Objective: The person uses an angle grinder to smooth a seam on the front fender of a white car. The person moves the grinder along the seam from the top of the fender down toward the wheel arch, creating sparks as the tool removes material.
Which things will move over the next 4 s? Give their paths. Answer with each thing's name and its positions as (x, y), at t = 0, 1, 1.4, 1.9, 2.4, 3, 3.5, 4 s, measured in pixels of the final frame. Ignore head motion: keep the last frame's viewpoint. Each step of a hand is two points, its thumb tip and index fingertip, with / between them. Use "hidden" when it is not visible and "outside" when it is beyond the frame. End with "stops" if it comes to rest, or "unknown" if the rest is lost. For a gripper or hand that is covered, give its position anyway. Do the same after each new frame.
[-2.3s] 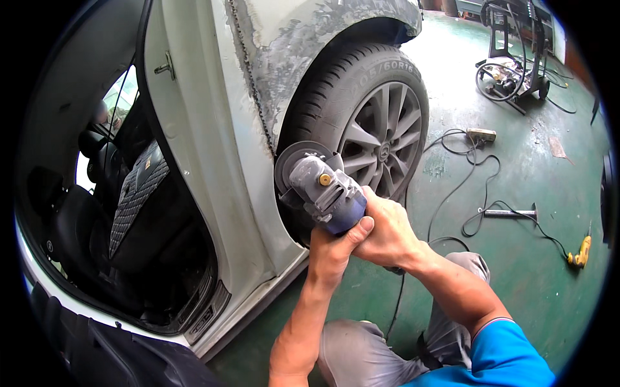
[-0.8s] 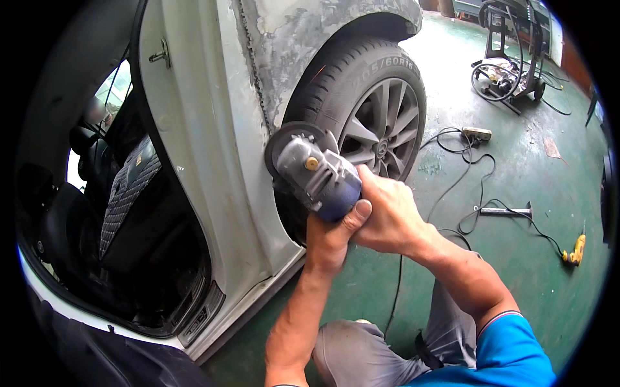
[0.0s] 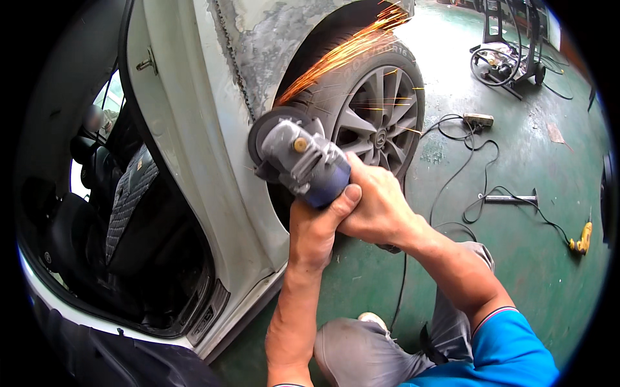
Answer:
blue and gray angle grinder: (306, 164) (304, 190) (308, 204) (323, 206) (317, 202) stops
left hand: (353, 192)/(350, 180) (346, 214)/(335, 204) (345, 229)/(328, 212) (344, 239)/(307, 205) (339, 232)/(305, 201) stops
right hand: (333, 207)/(347, 180) (317, 227)/(323, 203) (315, 236)/(312, 208) (333, 222)/(302, 220) (326, 219)/(301, 218) stops

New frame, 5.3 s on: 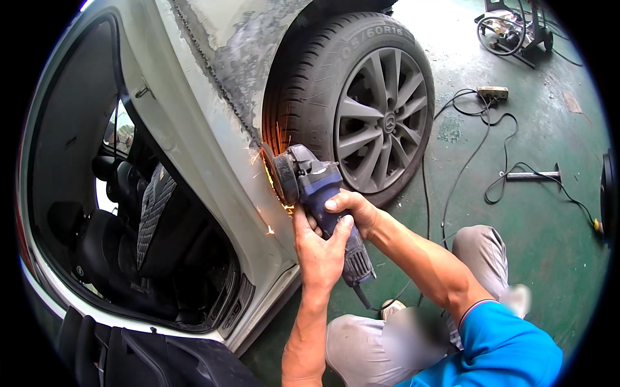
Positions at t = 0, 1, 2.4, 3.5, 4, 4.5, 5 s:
blue and gray angle grinder: (322, 192) (321, 193) (327, 193) (330, 191) (329, 184) (342, 189) (327, 196)
left hand: (347, 216)/(314, 194) (347, 217)/(309, 194) (352, 217)/(309, 192) (356, 211)/(318, 184) (354, 209)/(316, 185) (366, 221)/(337, 188) (353, 218)/(320, 191)
right hand: (328, 204)/(308, 210) (326, 205)/(308, 211) (331, 193)/(309, 207) (333, 193)/(315, 204) (331, 188)/(315, 203) (344, 204)/(327, 198) (334, 203)/(315, 207)

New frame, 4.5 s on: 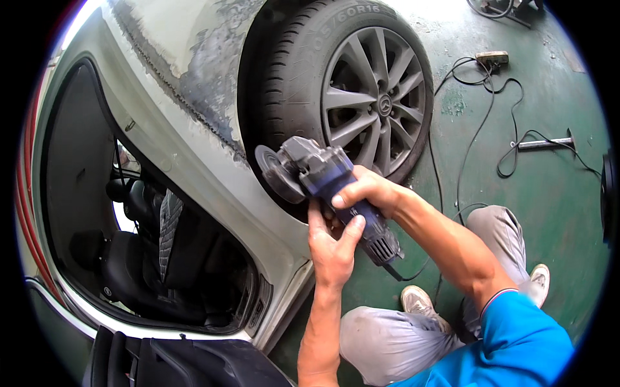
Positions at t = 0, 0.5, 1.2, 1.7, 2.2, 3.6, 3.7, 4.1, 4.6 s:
blue and gray angle grinder: (333, 186) (321, 195) (320, 191) (320, 184) (322, 192) (326, 190) (324, 192) (319, 187) (319, 186)
left hand: (360, 217)/(330, 185) (348, 215)/(315, 190) (345, 211)/(315, 190) (344, 207)/(309, 187) (349, 211)/(319, 192) (351, 208)/(318, 187) (351, 208)/(317, 188) (349, 202)/(311, 185) (349, 198)/(309, 183)
right hand: (335, 202)/(321, 196) (327, 201)/(311, 206) (327, 197)/(312, 205) (327, 190)/(310, 202) (329, 197)/(314, 206) (327, 191)/(316, 207) (325, 192)/(314, 209) (321, 188)/(309, 206) (322, 183)/(305, 204)

